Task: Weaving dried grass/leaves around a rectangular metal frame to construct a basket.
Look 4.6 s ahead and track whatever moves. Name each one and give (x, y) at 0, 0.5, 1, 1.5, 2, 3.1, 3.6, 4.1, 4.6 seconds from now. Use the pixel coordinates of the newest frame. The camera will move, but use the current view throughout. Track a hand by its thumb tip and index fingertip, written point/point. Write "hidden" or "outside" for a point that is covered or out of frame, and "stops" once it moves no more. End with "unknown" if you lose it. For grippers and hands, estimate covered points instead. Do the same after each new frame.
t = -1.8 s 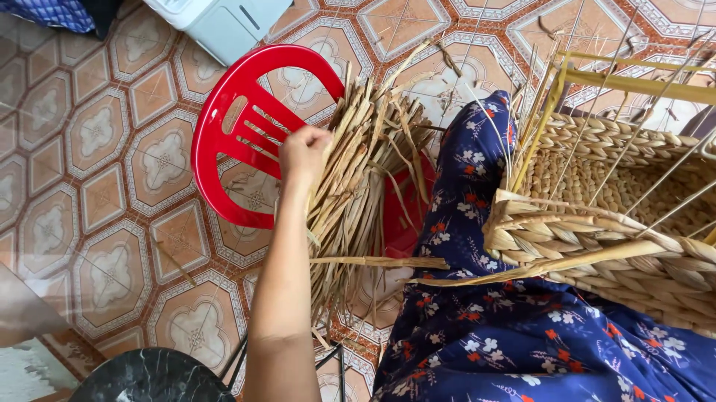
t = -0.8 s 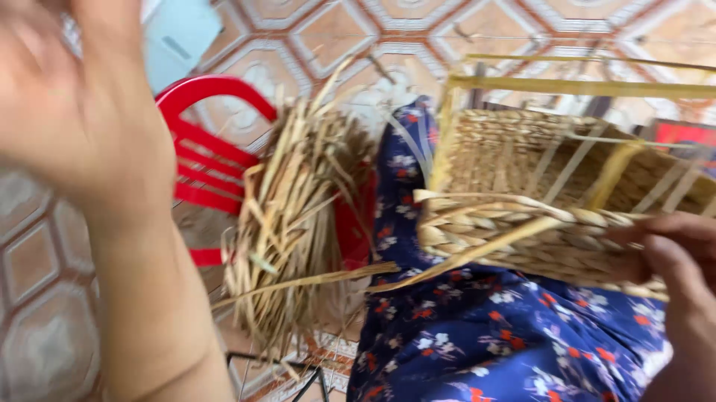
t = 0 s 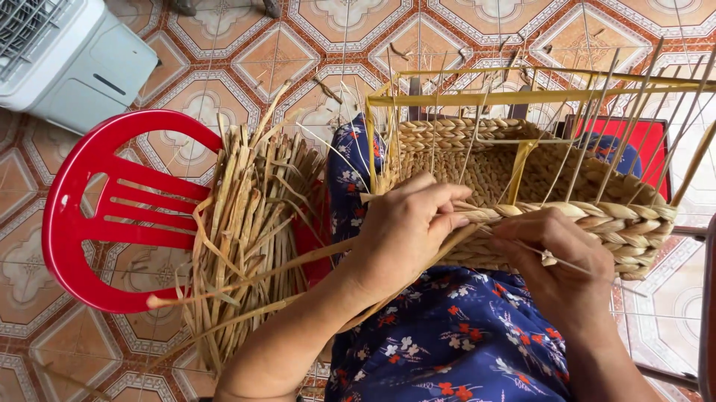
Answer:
long wide dried grass strand: (285, 265) (320, 291) (381, 282) (396, 301) (404, 297) (395, 175) (403, 182) (265, 204) (286, 239)
tapered dried grass strand: (403, 288) (422, 239) (441, 192) (460, 145) (343, 217) (393, 223) hidden hidden hidden
left hand: (466, 217)/(467, 195) (445, 235)/(455, 205) (418, 221)/(416, 198) (445, 206)/(443, 202) (399, 213)/(398, 197) (335, 286)/(356, 254) (439, 196)/(435, 162) (393, 209)/(373, 166) (428, 249)/(403, 221)
right hand: (497, 240)/(503, 232) (490, 197)/(491, 194) (454, 219)/(456, 201) (477, 200)/(480, 193) (470, 196)/(470, 192) (448, 201)/(454, 187) (462, 193)/(460, 186) (442, 202)/(436, 189) (453, 197)/(454, 194)

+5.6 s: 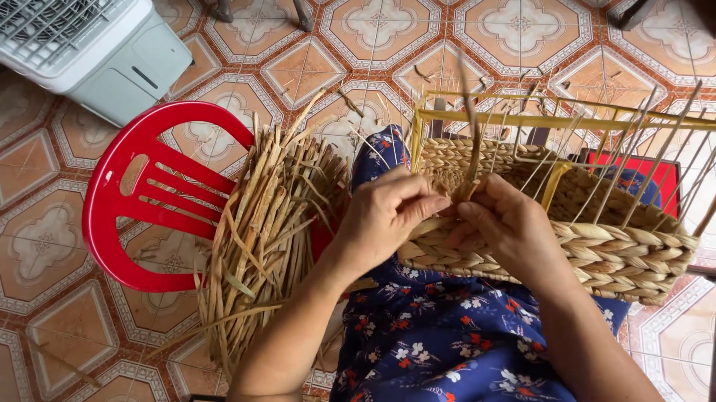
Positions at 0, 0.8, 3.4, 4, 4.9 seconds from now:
long wide dried grass strand: hidden (384, 282) (401, 265) (304, 256) (303, 247)
thin dried grass strand: (474, 140) hidden (370, 203) (392, 290) (388, 192)
left hand: (445, 207)/(439, 201) (406, 211)/(398, 210) (269, 354)/(243, 346) (436, 216)/(440, 198) (412, 238)/(414, 218)
right hand: (462, 207)/(459, 205) (455, 195)/(454, 190) (531, 220)/(514, 210) (469, 225)/(467, 218) (455, 191)/(455, 198)

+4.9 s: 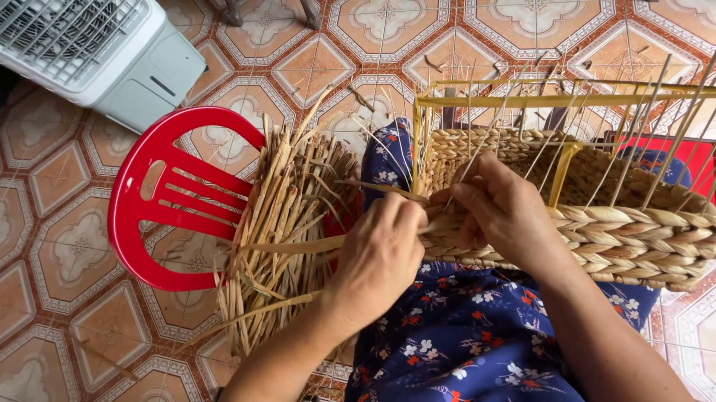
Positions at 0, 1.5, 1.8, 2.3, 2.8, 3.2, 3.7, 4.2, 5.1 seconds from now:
woven basket on a yellow metal frame: (565, 188) (560, 189) (560, 194) (560, 195) (555, 192) (554, 192) (604, 174) (623, 155) (524, 164)
long wide dried grass strand: (308, 246) (386, 243) (390, 244) (387, 247) (383, 252) (380, 228) (376, 203) (572, 222) (559, 266)
thin dried grass strand: (386, 190) (444, 84) (449, 85) (394, 150) (369, 195) (423, 212) (489, 232) (558, 254) (609, 280)
left hand: (416, 234)/(417, 213) (411, 174)/(424, 162) (405, 175)/(415, 172) (386, 177)/(386, 176) (381, 222)/(381, 210) (400, 205)/(396, 195) (409, 176)/(420, 179) (379, 101)/(379, 91) (370, 146)/(364, 138)
right hand: (458, 185)/(458, 192) (428, 197)/(423, 188) (430, 205)/(427, 178) (434, 201)/(435, 183) (432, 205)/(432, 189) (433, 203)/(429, 191) (437, 180)/(454, 170) outside (711, 216)/(713, 190)

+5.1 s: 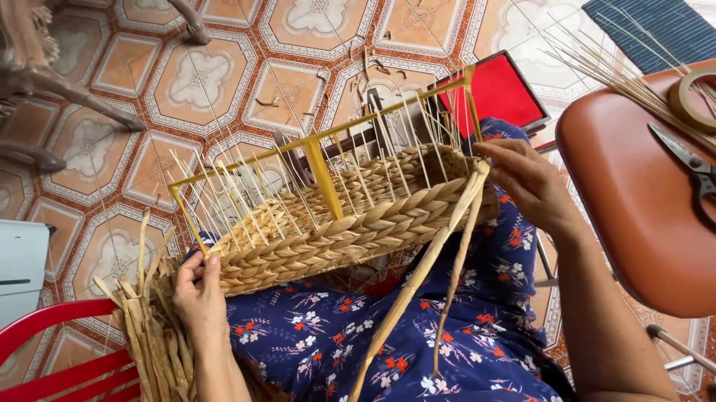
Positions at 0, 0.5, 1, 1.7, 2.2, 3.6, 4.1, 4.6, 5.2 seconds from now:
long wide dried grass strand: (414, 279) (394, 264) (483, 250) (336, 225) (327, 244) (343, 227) (346, 266) (304, 268) (465, 228)
thin dried grass strand: (456, 268) (447, 266) (454, 260) (457, 270) (425, 297) (433, 216) hidden hidden (419, 208)
left hand: (212, 258)/(205, 252) (320, 246)/(332, 245) (475, 173)/(472, 157) (417, 190)/(409, 169) (487, 245)/(456, 165) (421, 191)/(422, 187) (442, 193)/(431, 192) (421, 178)/(399, 165) (430, 162)/(428, 160)
right hand: (493, 169)/(480, 148) (477, 176)/(475, 162) (491, 159)/(485, 153) (468, 172)/(466, 167) (483, 156)/(480, 149) (449, 178)/(447, 170) (460, 162)/(457, 164) (431, 182)/(432, 170) (446, 164)/(441, 153)

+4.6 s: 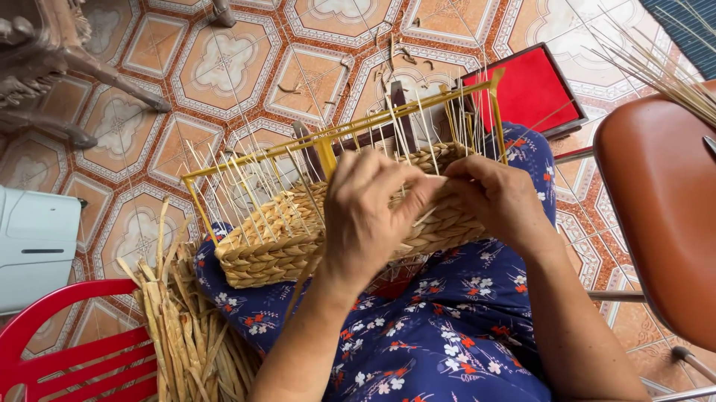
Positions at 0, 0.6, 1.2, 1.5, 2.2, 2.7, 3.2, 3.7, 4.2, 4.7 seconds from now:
woven basket on a yellow metal frame: (352, 195) (355, 193) (357, 192) (354, 192) (358, 189) (363, 192) (364, 189) (369, 190) (356, 203) (362, 204)
long wide dried grass strand: (313, 266) (483, 237) (331, 187) (314, 191) (313, 180) (304, 195) (304, 194) (402, 245) (360, 258) (360, 259)
thin dried grass strand: hidden (432, 220) (432, 220) (432, 220) (428, 179) (425, 153) hidden hidden hidden hidden
left hand: (438, 186)/(416, 170) (450, 166)/(449, 163) (411, 195)/(402, 169) (388, 215)/(397, 213) (424, 208)/(413, 200) (413, 185)/(419, 168) (422, 208)/(409, 179) (401, 270)/(379, 270) (279, 308)/(272, 305) (268, 307)/(269, 301)
right hand: (450, 187)/(452, 174) (468, 168)/(463, 155) (447, 185)/(442, 175) (455, 173)/(457, 174) (465, 174)/(465, 161) (445, 180)/(447, 173) (433, 195)/(430, 183) (435, 187)/(441, 177) (552, 67)/(543, 58) (503, 75)/(496, 76)

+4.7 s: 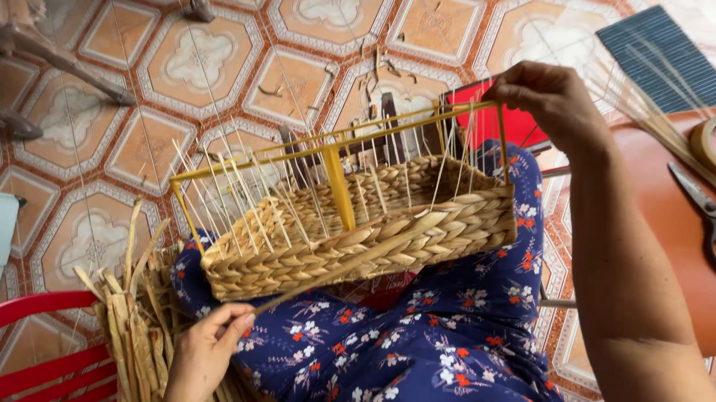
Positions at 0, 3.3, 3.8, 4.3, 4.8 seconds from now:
woven basket on a yellow metal frame: (352, 212) hidden hidden (366, 193) (366, 193)
long wide dried grass strand: (347, 268) (368, 311) (368, 311) (368, 311) (338, 319)
greenish-tan dried grass strand: hidden outside (205, 355) (124, 333) (330, 294)
left hand: (249, 318)/(250, 311) outside (239, 345)/(226, 338) (161, 328)/(170, 322) (294, 231)/(317, 207)

